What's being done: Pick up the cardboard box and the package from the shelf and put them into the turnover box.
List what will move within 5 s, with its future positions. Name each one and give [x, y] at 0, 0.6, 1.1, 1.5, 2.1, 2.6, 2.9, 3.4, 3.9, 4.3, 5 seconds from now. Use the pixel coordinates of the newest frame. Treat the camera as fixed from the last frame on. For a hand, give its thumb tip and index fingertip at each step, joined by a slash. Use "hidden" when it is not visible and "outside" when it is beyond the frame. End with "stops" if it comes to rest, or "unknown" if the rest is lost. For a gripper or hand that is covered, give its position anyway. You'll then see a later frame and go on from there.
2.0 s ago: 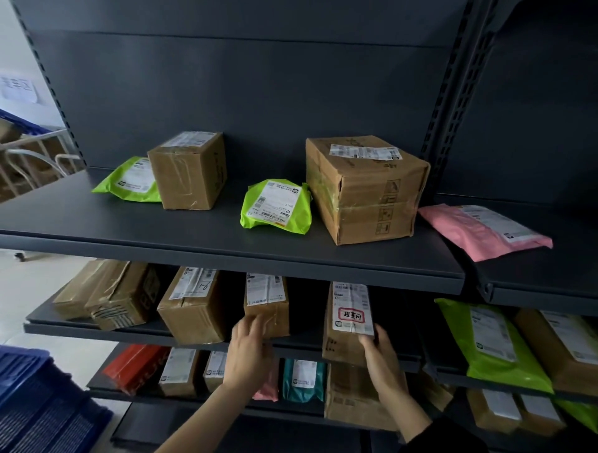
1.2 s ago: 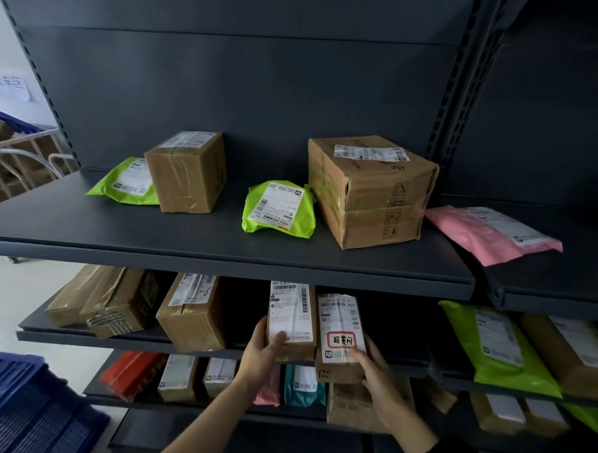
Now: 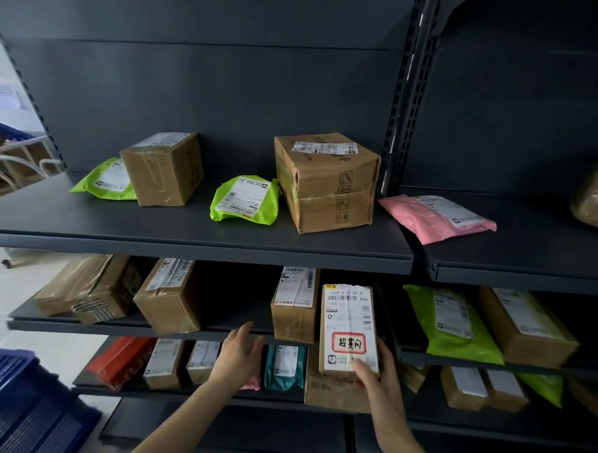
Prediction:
cardboard box with large white label and red-bordered sticker: [349, 331] [239, 330] [224, 324] [243, 330] [148, 330] [109, 316] [128, 317] [150, 322] [143, 310] [130, 323] [67, 353]
taped cardboard box marked 1-6: [169, 295] [169, 289] [188, 289] [217, 290] [192, 297] stops
narrow cardboard box with blue-bordered sticker: [106, 290] [106, 290] [106, 290] [106, 290] [106, 290] [108, 281] [110, 283] [126, 301] [121, 301] [116, 312] [27, 347]
left hand: [261, 335]/[251, 320] [174, 308]/[142, 291] [198, 302]/[183, 272] [227, 312]/[211, 275] [114, 304]/[95, 287] [116, 292]/[100, 274] [115, 295]/[104, 281] [89, 307]/[103, 304] [91, 313]/[100, 303] [77, 329]/[87, 320] outside
right hand: [348, 362]/[364, 335] [238, 355]/[251, 329] [214, 338]/[238, 326] [228, 349]/[260, 334] [140, 363]/[165, 330] [94, 335]/[126, 319] [115, 331]/[141, 321] [145, 334]/[162, 325] [136, 319]/[157, 312] [116, 345]/[140, 328] [54, 385]/[85, 355]

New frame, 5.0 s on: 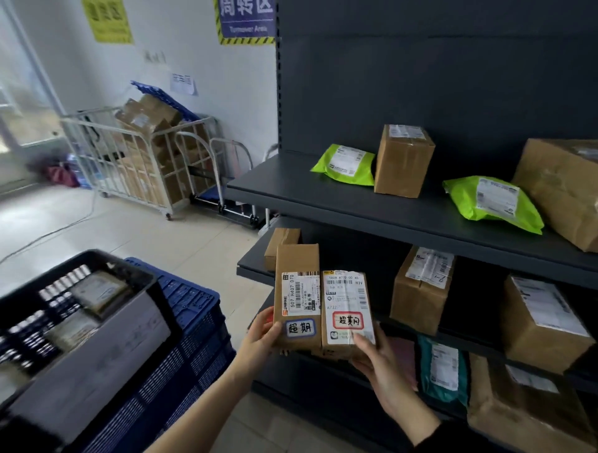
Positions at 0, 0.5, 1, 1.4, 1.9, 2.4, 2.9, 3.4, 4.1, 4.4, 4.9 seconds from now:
cardboard box with large white label and red-bordered sticker: [347, 313] [206, 323] [36, 306] outside [11, 291] [37, 303] [39, 311] [45, 314] outside outside outside
narrow cardboard box with blue-bordered sticker: [298, 297] [154, 325] outside outside outside [15, 340] [18, 344] [29, 351] [9, 343] [9, 343] [25, 351]
left hand: [282, 322]/[283, 308] [145, 359]/[142, 341] outside outside outside [22, 361]/[20, 379] [31, 365]/[29, 370] [36, 382]/[29, 365] outside outside outside
right hand: [351, 338]/[352, 318] [229, 343]/[231, 318] [85, 322]/[95, 305] [22, 319]/[38, 309] [42, 304]/[60, 298] [63, 313]/[71, 314] [62, 319]/[77, 316] [68, 324]/[82, 319] outside outside [45, 360]/[28, 356]

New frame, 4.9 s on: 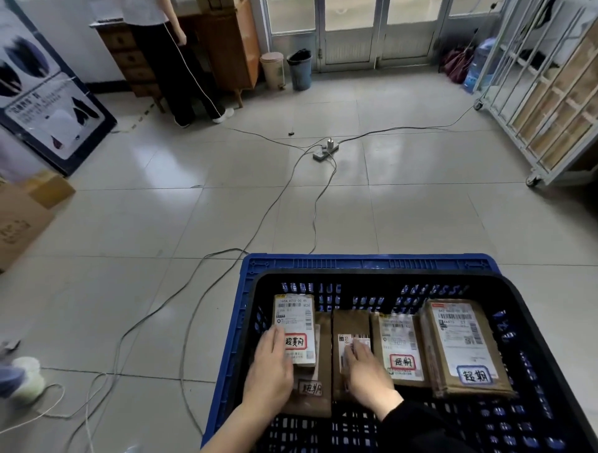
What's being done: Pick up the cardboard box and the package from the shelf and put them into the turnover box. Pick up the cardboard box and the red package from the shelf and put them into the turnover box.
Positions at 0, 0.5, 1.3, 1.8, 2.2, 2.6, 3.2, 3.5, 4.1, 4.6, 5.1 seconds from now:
cardboard box with large white label and red-bordered sticker: [294, 329] [294, 328] [292, 358] stops
left hand: [288, 347]/[276, 317] [299, 345]/[292, 313] outside unknown
right hand: [357, 369]/[348, 338] [361, 374]/[353, 336] outside unknown

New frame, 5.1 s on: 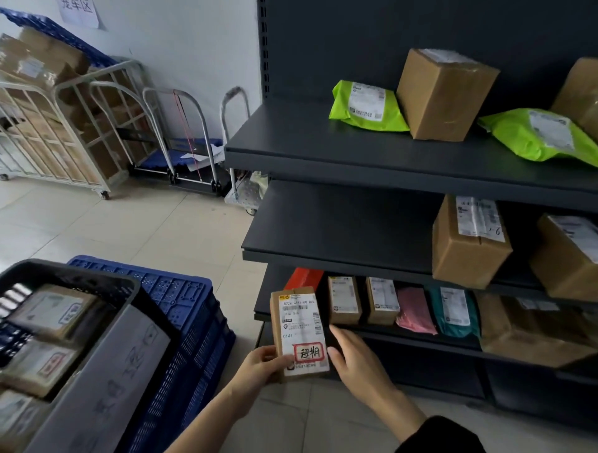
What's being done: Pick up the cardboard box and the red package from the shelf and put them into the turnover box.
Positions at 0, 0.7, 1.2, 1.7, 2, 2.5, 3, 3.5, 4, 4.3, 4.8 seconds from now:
small cardboard box with red-bordered sticker: [299, 333] [259, 323] [259, 305] [264, 298] [264, 299] [263, 300] [233, 331] [170, 338] [86, 358] outside outside
red HUKO box: [304, 279] [304, 279] [303, 287] [296, 300] [295, 299] [292, 303] [269, 323] [212, 328] [125, 346] [32, 373] outside
left hand: [296, 362]/[291, 354] [255, 336]/[258, 339] [254, 316]/[256, 316] [259, 308]/[261, 309] [259, 309]/[262, 309] [258, 313]/[255, 302] [227, 350]/[220, 334] [160, 368]/[147, 342] [71, 411]/[60, 371] outside outside
right hand: [327, 342]/[326, 317] [301, 320]/[308, 303] [282, 301]/[296, 280] [308, 301]/[311, 289] [286, 302]/[299, 285] [301, 311]/[299, 300] [280, 342]/[281, 327] [236, 348]/[237, 326] [153, 377]/[168, 335] [67, 389]/[94, 347] [26, 343]/[35, 333]

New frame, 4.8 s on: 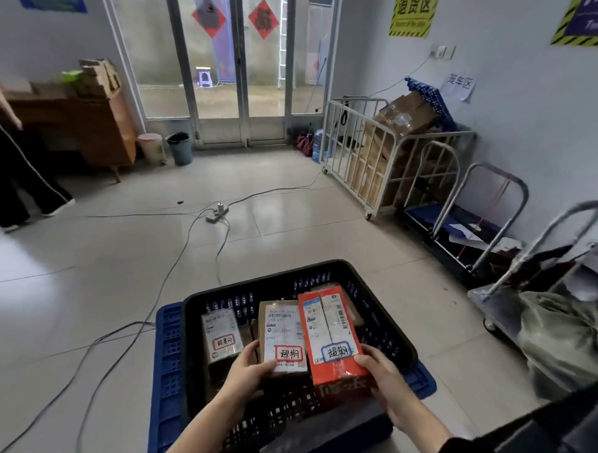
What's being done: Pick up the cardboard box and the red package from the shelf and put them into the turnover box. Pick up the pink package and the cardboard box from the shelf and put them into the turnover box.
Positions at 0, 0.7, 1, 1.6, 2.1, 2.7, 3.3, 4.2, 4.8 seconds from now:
small cardboard box with red-bordered sticker: [282, 338] [259, 339] [257, 337] [249, 338] [249, 336] [249, 336] [249, 336] hidden hidden
red HUKO box: [334, 342] [301, 325] [303, 327] [284, 335] [283, 330] [283, 330] [283, 330] hidden hidden
left hand: [277, 365]/[262, 341] [261, 352]/[241, 345] [254, 352]/[239, 345] [248, 357]/[244, 347] [265, 343]/[262, 334] [267, 345]/[265, 330] [291, 421]/[291, 391] outside unknown
right hand: [351, 356]/[352, 347] [316, 335]/[319, 328] [317, 339]/[319, 332] [299, 345]/[295, 332] [294, 333]/[292, 322] [321, 343]/[325, 319] [381, 451]/[398, 407] unknown

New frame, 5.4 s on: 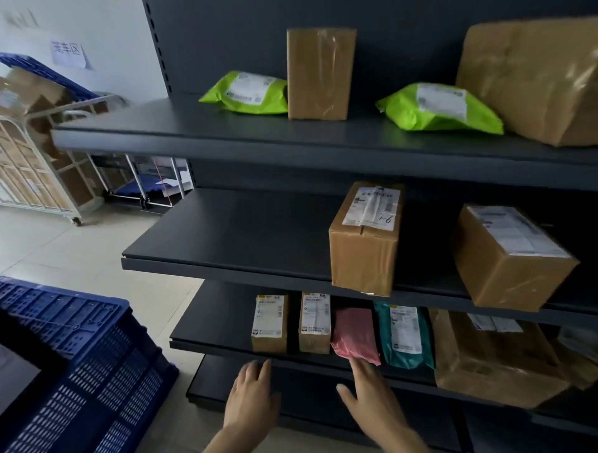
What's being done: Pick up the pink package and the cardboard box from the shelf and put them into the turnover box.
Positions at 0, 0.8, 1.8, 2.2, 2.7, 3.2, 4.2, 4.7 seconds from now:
small pink mailer package: [356, 334] [356, 334] [358, 336] [353, 325] [347, 324] [341, 320] [344, 323] [372, 306]
small flat cardboard box with white label: [270, 322] [260, 322] [259, 329] stops
small narrow cardboard box with white label: [315, 321] [317, 329] [311, 348] stops
left hand: [279, 384]/[268, 349] [278, 336]/[263, 313] [370, 362]/[367, 328] [359, 338]/[359, 320] [335, 344]/[323, 310] [345, 334]/[341, 315] [350, 336]/[329, 313] [366, 329]/[366, 299]
right hand: [334, 380]/[346, 346] [302, 337]/[313, 314] [397, 352]/[414, 333] [398, 346]/[415, 331] [404, 354]/[411, 332] [389, 352]/[396, 330] [401, 358]/[411, 336] [500, 361]/[516, 344]

